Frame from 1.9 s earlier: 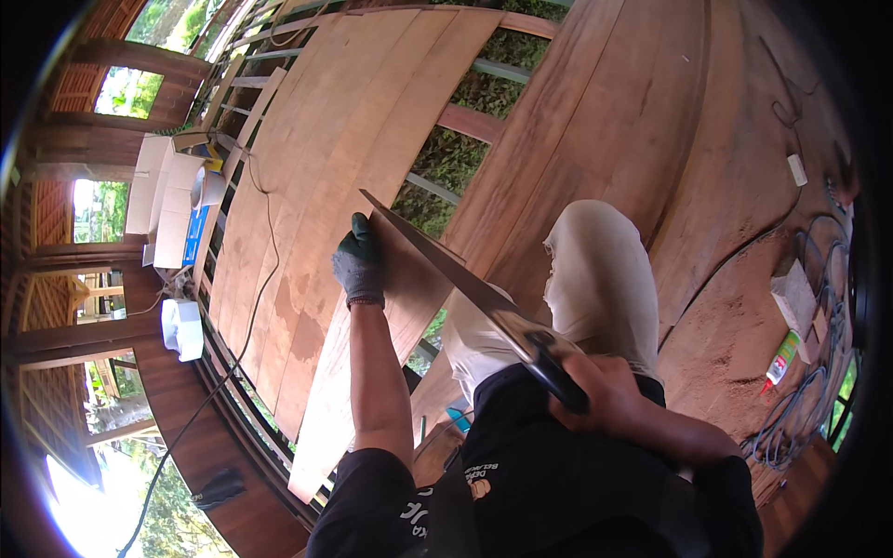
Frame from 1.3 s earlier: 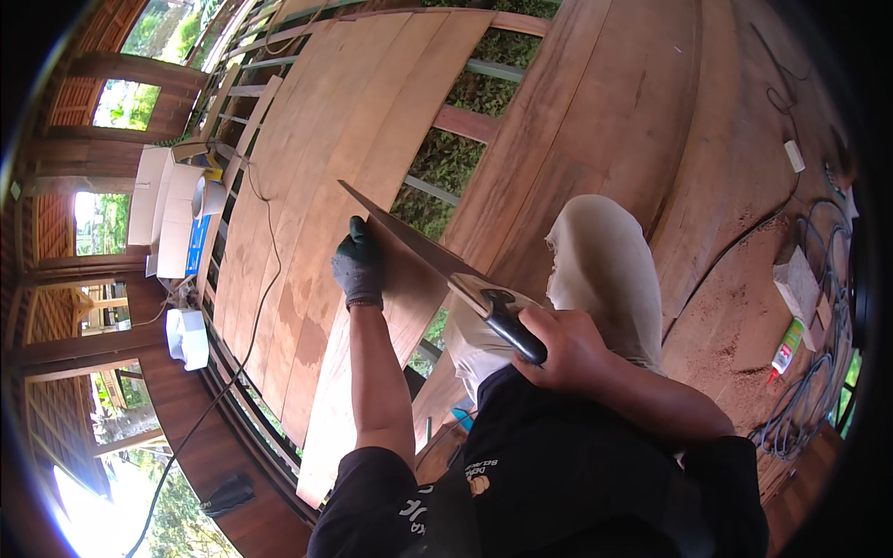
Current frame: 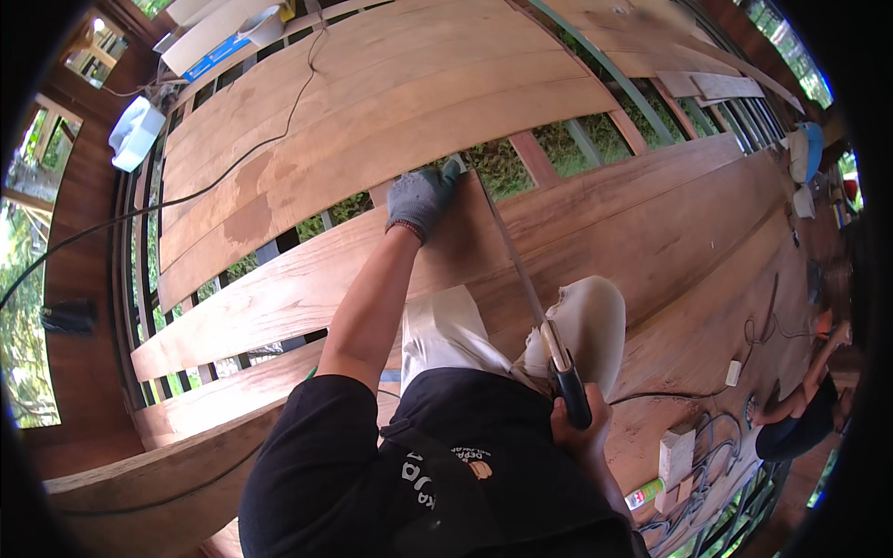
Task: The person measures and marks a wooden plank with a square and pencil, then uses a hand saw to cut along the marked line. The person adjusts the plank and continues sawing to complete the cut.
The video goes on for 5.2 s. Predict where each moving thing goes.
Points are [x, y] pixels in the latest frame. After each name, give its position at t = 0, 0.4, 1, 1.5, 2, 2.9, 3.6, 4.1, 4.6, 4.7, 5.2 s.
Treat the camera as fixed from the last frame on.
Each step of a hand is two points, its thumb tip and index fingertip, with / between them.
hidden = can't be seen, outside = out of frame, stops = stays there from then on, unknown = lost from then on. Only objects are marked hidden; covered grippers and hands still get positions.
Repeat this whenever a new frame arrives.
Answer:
hand saw with black handle: [532, 297] [561, 313] [642, 340] [682, 439] [619, 439] [627, 429] [621, 429] [607, 445] [679, 410] [665, 357] [623, 311]
wide pale wooden plank: [300, 293] [316, 286] [383, 257] [400, 254] [385, 265] [381, 292] [403, 303] [426, 292] [417, 293] [414, 287] [467, 306]
long narrow wooden plank: [726, 279] [726, 279] [726, 279] [726, 279] [726, 279] [660, 268] [654, 278] stops
left hand: [455, 165]/[437, 182] [449, 179]/[432, 187] [440, 160]/[417, 178] [446, 167]/[422, 186] [439, 174]/[415, 191] [468, 222]/[446, 238] [502, 250]/[487, 255] [543, 244]/[526, 249] [542, 266]/[525, 241] [538, 264]/[524, 239] [543, 273]/[528, 249]
right hand: [551, 387]/[564, 387] [520, 376]/[534, 359] [505, 353]/[526, 333] [612, 453]/[629, 455] [559, 450]/[568, 451] [565, 336]/[567, 334] [562, 438]/[576, 436] [542, 469]/[562, 464] [625, 464]/[630, 464] [627, 417]/[630, 417] [587, 380]/[595, 382]

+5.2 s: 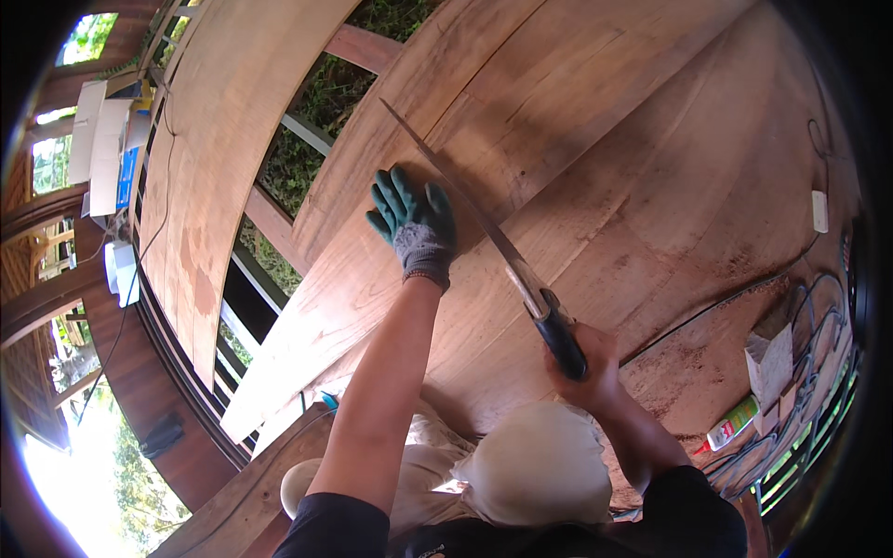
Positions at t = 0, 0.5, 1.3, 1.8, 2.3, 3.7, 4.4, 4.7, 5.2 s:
hand saw with black handle: [498, 240] [513, 239] [531, 227] [536, 238] [541, 219] [560, 236] [569, 245] [573, 235] [563, 241]
right hand: [546, 346]/[562, 346] [550, 375]/[564, 368] [530, 367]/[550, 356] [548, 380]/[564, 370] [537, 355]/[551, 347] [546, 375]/[560, 365] [547, 378]/[561, 368] [539, 362]/[551, 351] [545, 374]/[557, 365]

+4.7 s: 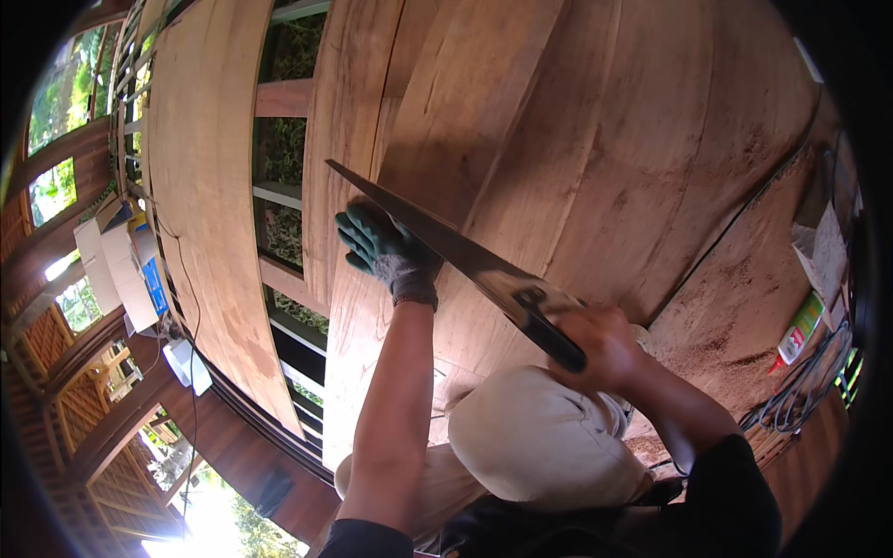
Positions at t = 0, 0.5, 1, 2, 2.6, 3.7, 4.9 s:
hand saw with black handle: [467, 261] [475, 266] [443, 245] [564, 183] [530, 272] [481, 260] [470, 252]
left hand: [404, 211]/[348, 208] [400, 211]/[345, 209] [397, 212]/[351, 210] [590, 313]/[586, 303] [383, 203]/[346, 205] [381, 218]/[343, 215] [379, 216]/[342, 213]
right hand: [551, 350]/[559, 336] [563, 358]/[571, 347] [526, 329]/[531, 315] [635, 303]/[648, 300] [578, 335]/[588, 331] [571, 348]/[580, 335] [559, 335]/[570, 326]

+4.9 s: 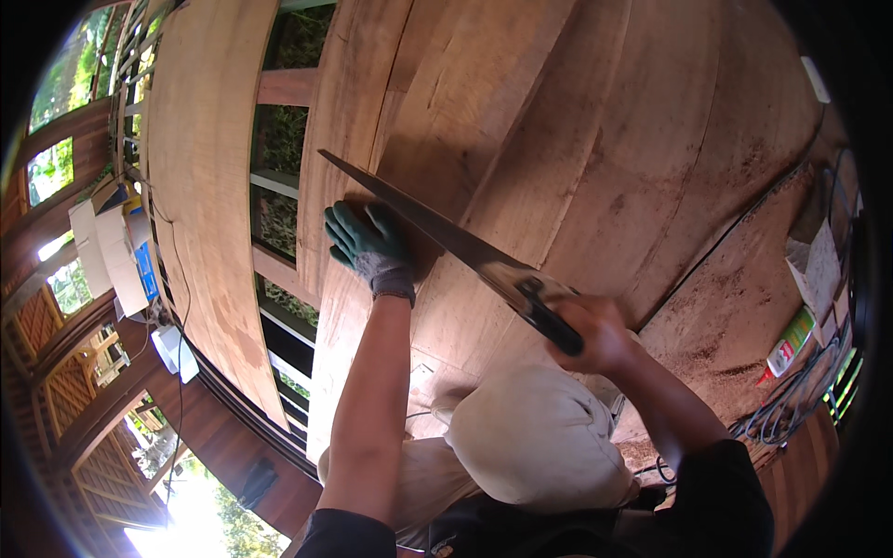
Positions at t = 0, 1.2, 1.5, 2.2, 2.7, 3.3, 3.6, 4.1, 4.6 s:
hand saw with black handle: [463, 248] [453, 241] [486, 259] [506, 272] [503, 234] [478, 255] [465, 245] [560, 190] [493, 219]
wide pale wooden plank: [346, 332] [346, 331] [347, 333] [347, 334] [344, 326] [347, 329] [346, 328] [349, 319] [343, 352]
left hand: [373, 209]/[336, 205] [374, 206]/[335, 203] [374, 210]/[336, 206] [371, 208]/[334, 204] [376, 206]/[338, 204] [372, 208]/[334, 203] [374, 210]/[336, 207] [482, 221]/[451, 184] [382, 221]/[352, 214]
right hand: [549, 335]/[561, 326] [543, 328]/[543, 305] [574, 344]/[579, 333] [591, 355]/[594, 346] [576, 322]/[585, 319] [566, 339]/[576, 335] [553, 331]/[553, 315] [621, 289]/[629, 289] [558, 292]/[568, 291]

